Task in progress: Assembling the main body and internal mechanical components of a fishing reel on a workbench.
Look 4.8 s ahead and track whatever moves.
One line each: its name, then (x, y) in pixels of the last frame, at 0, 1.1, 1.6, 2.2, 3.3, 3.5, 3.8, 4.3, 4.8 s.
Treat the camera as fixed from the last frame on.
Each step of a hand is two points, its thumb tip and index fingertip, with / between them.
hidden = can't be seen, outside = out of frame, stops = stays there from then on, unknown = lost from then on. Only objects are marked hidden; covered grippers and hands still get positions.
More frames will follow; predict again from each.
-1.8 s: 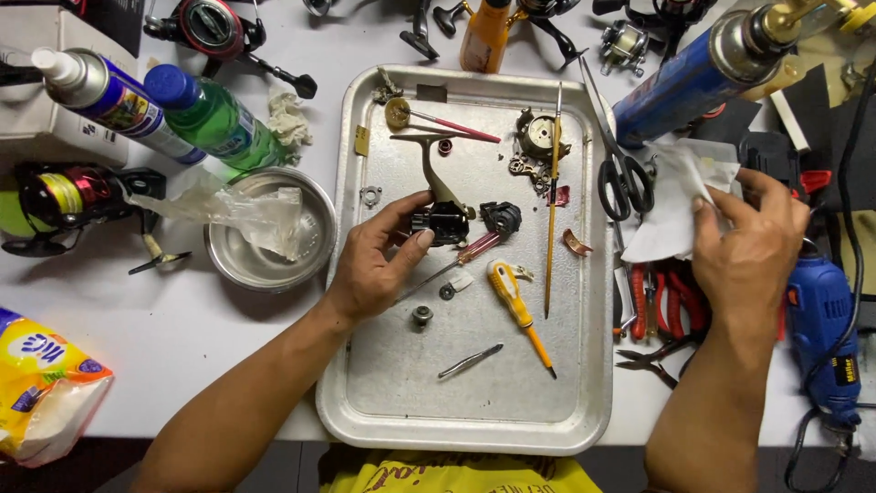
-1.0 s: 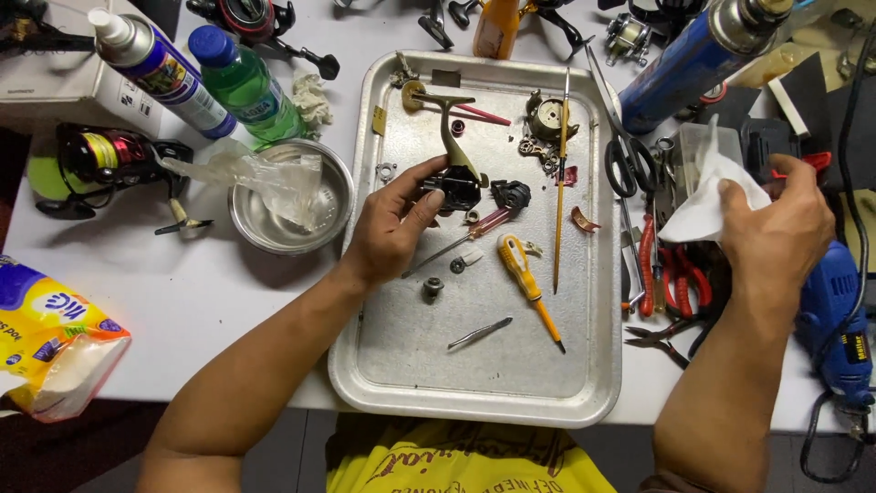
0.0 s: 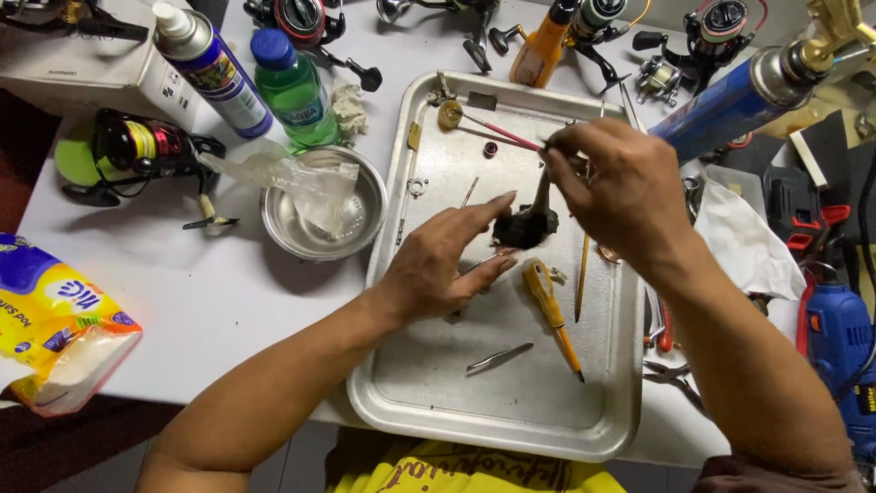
black reel body with gold foot: (530, 219) (526, 177) stops
white tissue sheet: (746, 244) (746, 244) (729, 243) (658, 275) (601, 297) (712, 243) (757, 256) (706, 251) (666, 252)
left hand: (513, 260)/(516, 195) (465, 210)/(473, 188) (458, 206)/(472, 189) (639, 287)/(638, 207) (569, 299)/(590, 260) (504, 274)/(511, 241) (469, 285)/(476, 254) (491, 303)/(479, 269) (479, 293)/(471, 279)
right hand: (545, 153)/(552, 149) (539, 100)/(553, 120) (721, 228)/(760, 197) (626, 270)/(656, 268) (616, 290)/(628, 289) (744, 244)/(758, 247) (789, 257)/(791, 250) (724, 254)/(732, 240) (506, 290)/(510, 283)

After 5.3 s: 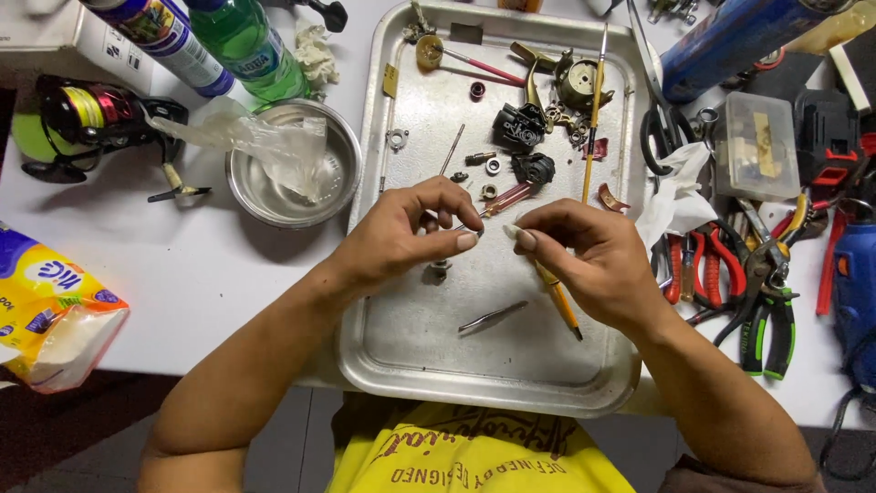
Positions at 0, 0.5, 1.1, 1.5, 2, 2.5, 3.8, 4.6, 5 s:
small dark round gear: (478, 233) (489, 236) (499, 248) (499, 247) (500, 250) (500, 251) (502, 267) (499, 260) (502, 272)
small white tissue scrap: (512, 231) (500, 239) (507, 238) (508, 242) (507, 246) (508, 249) (509, 267) (514, 256) (507, 278)
left hand: (473, 242)/(473, 230) (489, 237)/(498, 219) (495, 254)/(504, 234) (497, 254)/(498, 238) (498, 258)/(499, 243) (502, 259)/(504, 240) (504, 266)/(507, 257) (503, 272)/(504, 246) (506, 282)/(515, 261)
right hand: (524, 238)/(513, 230) (507, 247)/(505, 234) (515, 243)/(503, 241) (525, 240)/(503, 252) (513, 255)/(501, 257) (511, 255)/(501, 257) (517, 269)/(511, 262) (527, 257)/(517, 262) (516, 276)/(513, 276)

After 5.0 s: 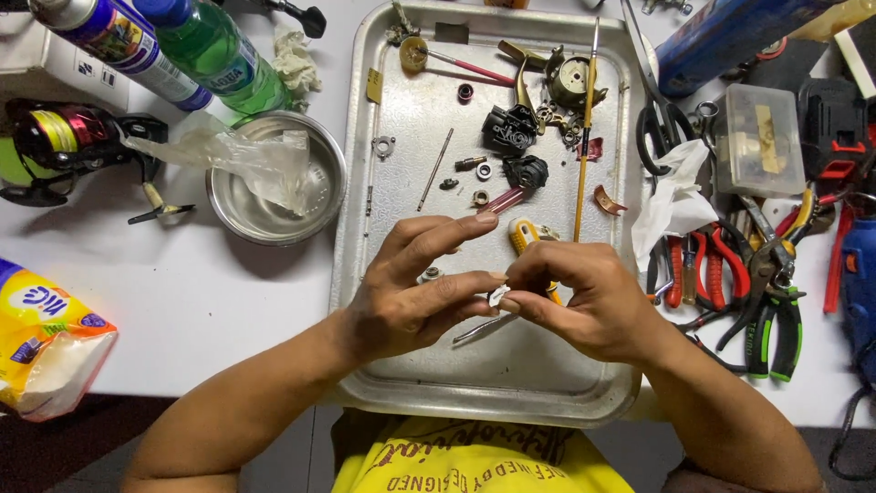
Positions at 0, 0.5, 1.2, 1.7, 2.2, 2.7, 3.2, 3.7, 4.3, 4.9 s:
small dark round gear: (490, 294) (492, 294) (494, 306) (488, 281) (489, 282) (496, 276) (493, 280) (494, 270) (494, 276) (498, 287)
small white tissue scrap: (498, 294) (502, 290) (501, 307) (497, 292) (501, 285) (501, 282) (500, 279) (500, 276) hidden hidden
left hand: (495, 304)/(504, 282) (502, 304)/(504, 272) (496, 321)/(502, 295) (490, 286)/(488, 267) (487, 285)/(483, 270) (490, 281)/(482, 267) (488, 283)/(481, 270) (484, 277)/(488, 265) (487, 280)/(490, 263) (487, 285)/(491, 273)
right hand: (506, 294)/(504, 294) (508, 291)/(501, 303) (503, 296)/(488, 301) (503, 289)/(487, 292) (511, 285)/(495, 285) (497, 290)/(485, 281) (501, 287)/(494, 285) (503, 279)/(499, 281) (492, 287)/(496, 284) (497, 298)/(508, 307)

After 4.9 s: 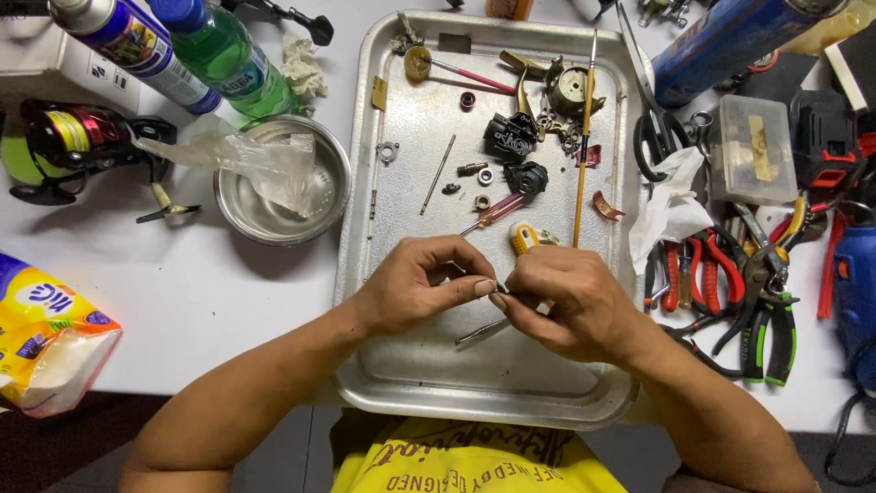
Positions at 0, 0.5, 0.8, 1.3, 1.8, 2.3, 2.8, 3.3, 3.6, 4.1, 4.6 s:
small dark round gear: (500, 288) (490, 272) (485, 256) (490, 264) (488, 256) (488, 260) (487, 266) (489, 264) (488, 261) (488, 272) (486, 292)
left hand: (489, 286)/(493, 274) (480, 276)/(488, 251) (476, 264)/(480, 240) (481, 271)/(487, 254) (479, 264)/(484, 246) (481, 265)/(485, 249) (481, 271)/(487, 259) (483, 273)/(488, 240) (480, 271)/(481, 232) (480, 277)/(485, 240) (478, 296)/(492, 258)
right hand: (499, 298)/(509, 307) (506, 277)/(499, 282) (513, 268)/(499, 273) (498, 270)/(492, 266) (498, 260)/(493, 251) (504, 264)/(494, 259) (499, 270)/(490, 264) (503, 265)/(499, 259) (508, 268)/(498, 258) (505, 273)/(497, 264) (505, 291)/(498, 285)

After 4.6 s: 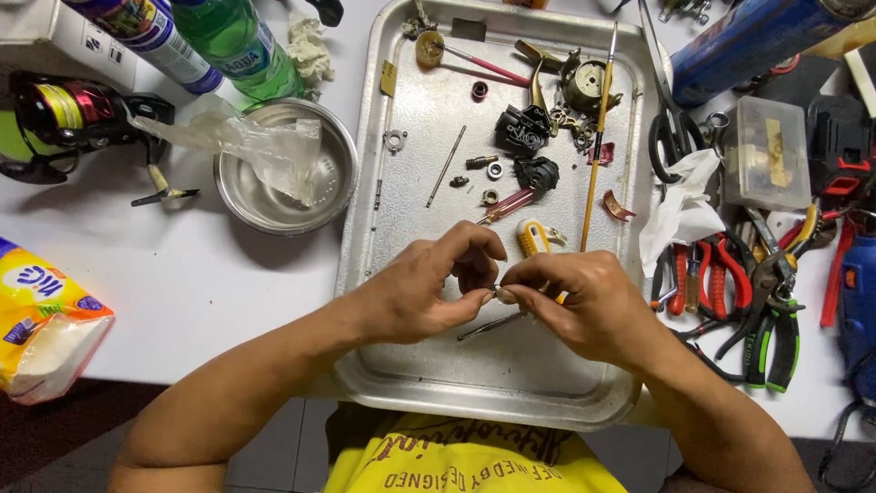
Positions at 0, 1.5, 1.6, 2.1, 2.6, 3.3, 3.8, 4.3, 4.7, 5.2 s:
small white tissue scrap: hidden hidden hidden hidden (501, 287) (509, 281) (504, 294) (498, 294) (538, 260) (522, 260)
left hand: (486, 294)/(502, 255) (492, 278)/(494, 280) (488, 285)/(488, 287) (484, 310)/(485, 315) (492, 286)/(495, 284) (494, 284)/(498, 274) (494, 301)/(495, 297) (494, 313)/(495, 309) (496, 289)/(501, 285) (481, 265)/(478, 270)
right hand: (513, 289)/(506, 283) (510, 276)/(505, 273) (509, 284)/(504, 282) (500, 302)/(500, 306) (515, 284)/(512, 284) (518, 277)/(514, 277) (507, 290)/(507, 288) (498, 299)/(506, 294) (548, 258)/(546, 253) (531, 258)/(527, 253)

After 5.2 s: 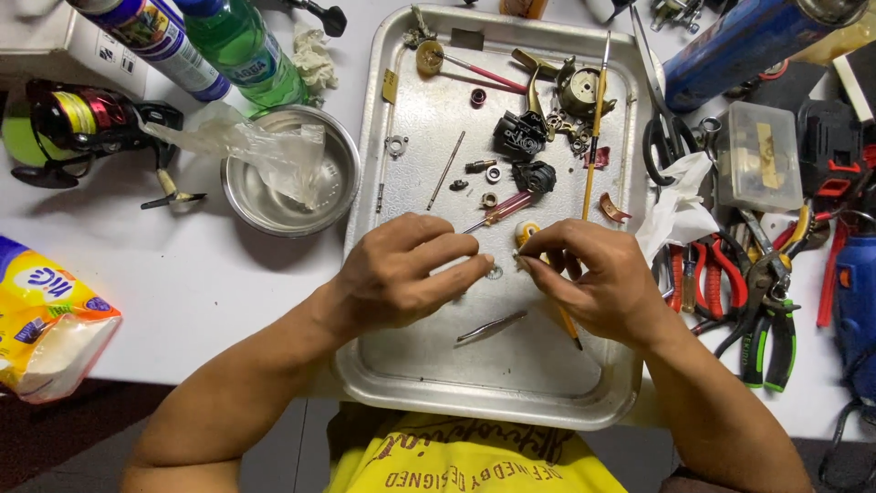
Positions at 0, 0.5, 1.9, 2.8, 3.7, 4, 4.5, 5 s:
small white tissue scrap: (520, 259) (532, 249) (500, 272) (477, 236) (485, 253) (492, 259) (446, 131) (406, 23)
left hand: (480, 262)/(478, 268) (484, 243)/(472, 246) (498, 277)/(500, 267) (470, 240)/(472, 250) (477, 253)/(474, 256) (484, 259)/(489, 256) (461, 232)/(456, 193) (458, 224)/(456, 196)
right hand: (529, 257)/(525, 252) (539, 248)/(538, 239) (512, 274)/(507, 267) (521, 257)/(516, 250) (510, 263)/(510, 245) (501, 266)/(497, 251) (485, 86)/(491, 79) (427, 10)/(409, 7)

